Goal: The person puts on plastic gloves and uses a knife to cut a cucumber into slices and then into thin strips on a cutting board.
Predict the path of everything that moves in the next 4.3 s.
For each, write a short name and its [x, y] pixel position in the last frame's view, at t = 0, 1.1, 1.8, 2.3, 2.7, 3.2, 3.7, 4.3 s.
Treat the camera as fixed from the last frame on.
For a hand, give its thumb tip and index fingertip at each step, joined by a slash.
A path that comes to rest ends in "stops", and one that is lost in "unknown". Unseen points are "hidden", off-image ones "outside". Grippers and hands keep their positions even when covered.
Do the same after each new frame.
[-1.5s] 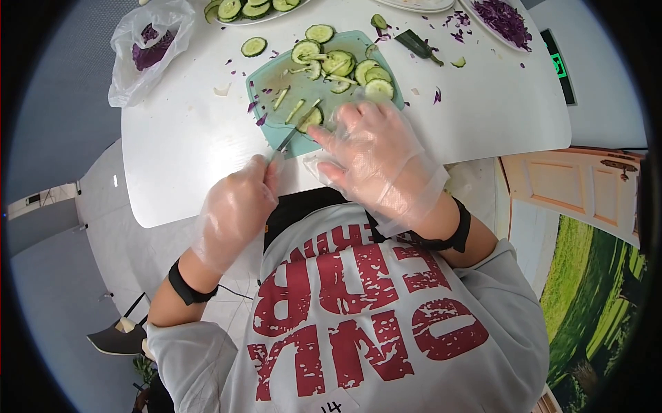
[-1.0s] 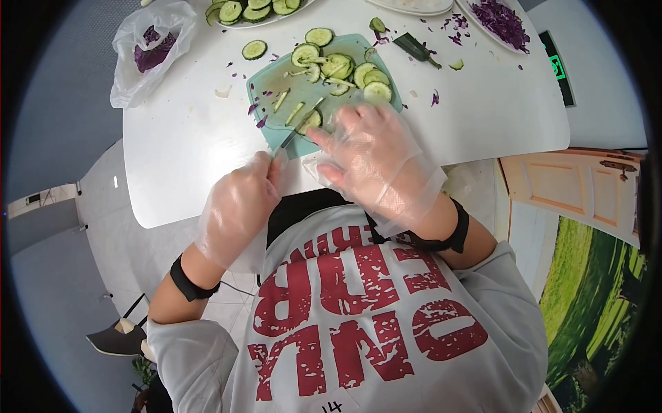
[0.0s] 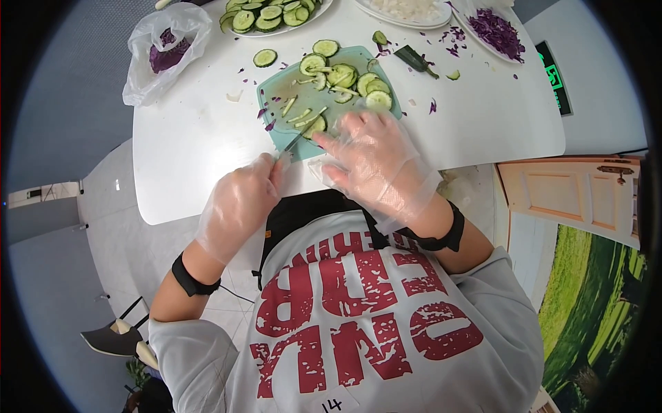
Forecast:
small knife with teal handle: [292, 145] [248, 131] [266, 137] [279, 141] [292, 144] [296, 144] [298, 142] [289, 140]
left hand: [278, 168]/[265, 175] [237, 162]/[229, 150] [267, 160]/[263, 153] [268, 166]/[269, 174] [273, 170]/[270, 180] [277, 168]/[272, 177] [280, 164]/[273, 171] [277, 161]/[266, 171]
right hand: [334, 169]/[321, 140] [316, 124]/[311, 77] [370, 143]/[373, 139] [354, 158]/[336, 142] [338, 159]/[330, 136] [336, 157]/[326, 134] [331, 153]/[322, 134] [337, 151]/[330, 137]

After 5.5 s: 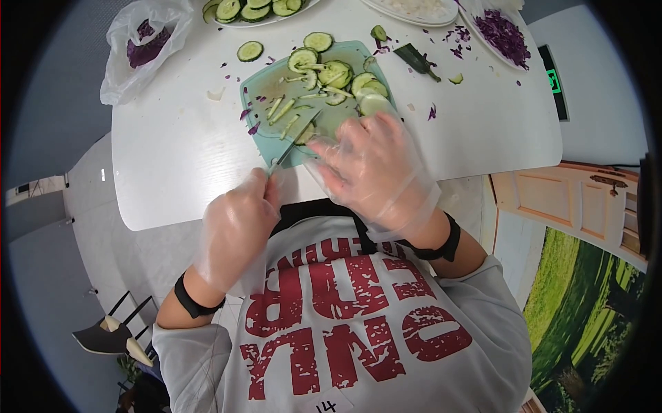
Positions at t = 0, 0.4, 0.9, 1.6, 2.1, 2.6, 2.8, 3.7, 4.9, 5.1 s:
small knife with teal handle: [283, 155] [284, 150] [279, 158] [286, 167] [290, 163] [290, 158] [269, 149] [291, 161] [291, 140] [289, 150]
left hand: [271, 181]/[258, 192] [276, 173]/[260, 187] [264, 186]/[256, 198] [275, 202]/[269, 208] [285, 196]/[273, 210] [277, 192]/[268, 204] [264, 181]/[255, 195] [284, 192]/[272, 207] [286, 173]/[274, 186] [280, 182]/[269, 197]
right hand: [329, 165]/[321, 147] [328, 168]/[316, 145] [328, 169]/[320, 147] [329, 172]/[319, 147] [327, 173]/[314, 149] [325, 171]/[313, 145] [324, 169]/[313, 142] [341, 156]/[337, 136] [337, 162]/[323, 135] [339, 156]/[335, 126]

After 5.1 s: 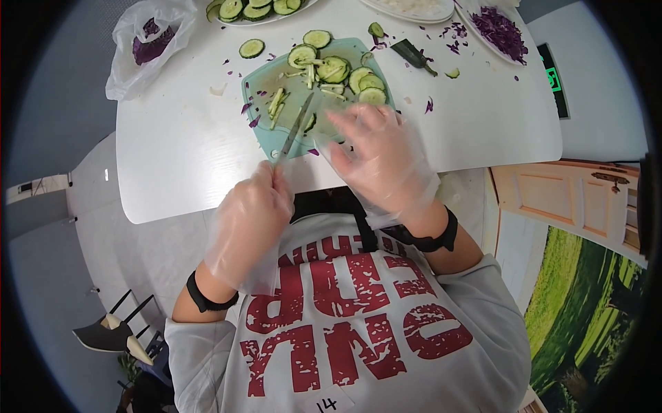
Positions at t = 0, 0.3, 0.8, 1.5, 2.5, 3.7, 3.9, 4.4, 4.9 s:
small knife with teal handle: [289, 141] [290, 149] [277, 135] [240, 140] [267, 98] [266, 95] [257, 114] [258, 116] [261, 140]
bunch of thin cucumber strips: [276, 105] [276, 105] [276, 105] [276, 105] [299, 107] stops
left hand: [279, 173]/[268, 188] [282, 176]/[270, 190] [255, 166]/[253, 140] [230, 159]/[229, 180] [254, 108]/[234, 122] [247, 114]/[226, 125] [242, 126]/[220, 134] [242, 130]/[224, 136] [254, 160]/[258, 188]
right hand: [337, 147]/[333, 118] [342, 141]/[338, 110] [339, 136]/[300, 107] [349, 155]/[355, 92] [365, 134]/[377, 70] [339, 152]/[341, 94] [340, 155]/[343, 98] [343, 156]/[341, 97] [326, 149]/[335, 82]

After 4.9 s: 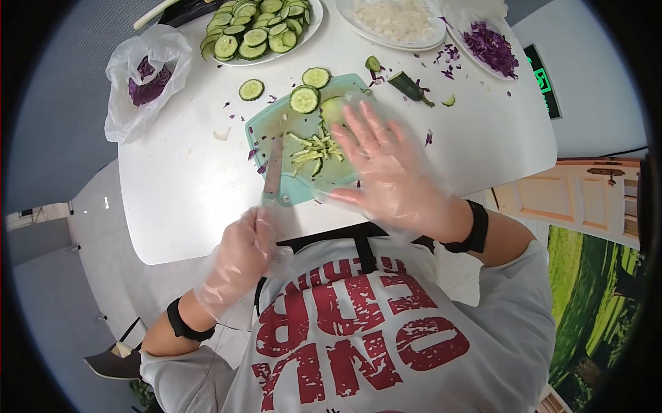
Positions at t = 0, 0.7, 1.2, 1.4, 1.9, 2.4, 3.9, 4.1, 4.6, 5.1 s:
small knife with teal handle: [271, 186] [308, 189] [306, 176] [278, 114] [243, 21] [234, 98] [284, 192] [301, 199] [321, 195] [275, 83]
bunch of thin cucumber strips: [308, 154] [312, 153] [309, 137] [284, 65] outside hidden hidden hidden hidden hidden
bunch of thin cucumber strips: [329, 147] [329, 147] [329, 147] [329, 147] [329, 147] [329, 147] [329, 147] [338, 156] [334, 161] [283, 47]
left hand: [267, 208]/[272, 231] [306, 215]/[318, 230] [296, 201]/[309, 228] [267, 145]/[284, 185] [242, 33]/[239, 60] [218, 115]/[223, 150] [266, 213]/[263, 231] [289, 224]/[287, 239] [310, 220]/[310, 245] [264, 106]/[271, 152]
right hand: [334, 192]/[338, 126] [318, 216]/[313, 149] [320, 210]/[310, 142] [304, 144]/[285, 74] [291, 14]/[281, 0] [322, 36]/[302, 8] [366, 212]/[355, 154] [358, 222]/[344, 161] [353, 231]/[333, 162] [311, 125]/[289, 52]

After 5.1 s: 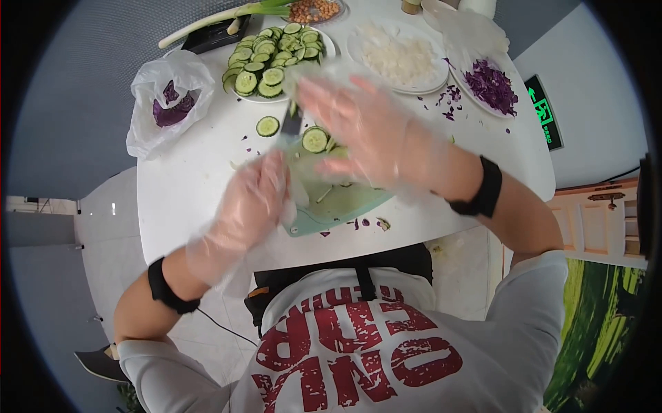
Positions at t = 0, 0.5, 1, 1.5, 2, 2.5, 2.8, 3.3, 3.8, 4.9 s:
small knife with teal handle: [291, 127] [264, 82] [245, 99] [285, 186] [291, 167] [270, 159] [263, 146] [261, 193] [267, 214] [271, 212]
bunch of thin cucumber strips: [299, 95] [277, 58] hidden hidden hidden hidden hidden hidden hidden hidden
left hand: [280, 148]/[284, 188] [272, 88]/[267, 115] [237, 118]/[249, 139] [273, 200]/[270, 224] [280, 182]/[278, 205] [257, 174]/[257, 196] [251, 161]/[251, 186] [247, 213]/[245, 232] [254, 238]/[253, 252] [259, 234]/[257, 247]
right hand: [320, 166]/[303, 98] [290, 67]/[279, 46] [323, 84]/[320, 56] [347, 132]/[340, 134] [344, 137]/[341, 139] [335, 101]/[339, 102] [311, 27]/[316, 29] [350, 122]/[352, 115] [386, 181]/[377, 167] [348, 174]/[343, 157]

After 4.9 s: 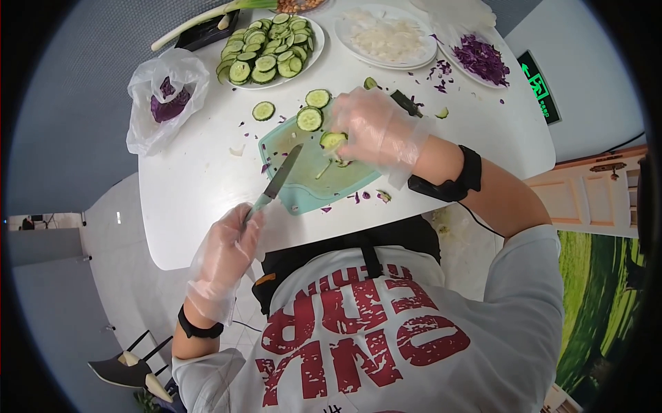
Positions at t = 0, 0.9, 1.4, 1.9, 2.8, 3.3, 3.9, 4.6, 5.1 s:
small knife with teal handle: [271, 191] [276, 197] [256, 198] [251, 199] [283, 191] [285, 189] [285, 185] [288, 187] [279, 180]
round cucumber slice: [333, 140] [334, 140] [331, 109] [311, 166] stops
left hand: [260, 213]/[259, 228] [264, 224]/[267, 236] [244, 224]/[251, 235] [243, 222]/[253, 233] [271, 221]/[268, 220] [270, 223]/[265, 221] [272, 218]/[269, 218] [275, 218]/[270, 217] [271, 213]/[263, 215]
right hand: [344, 150]/[339, 133] [344, 145]/[342, 132] [336, 117]/[341, 110] [336, 189]/[323, 177] [322, 209]/[318, 163] stops

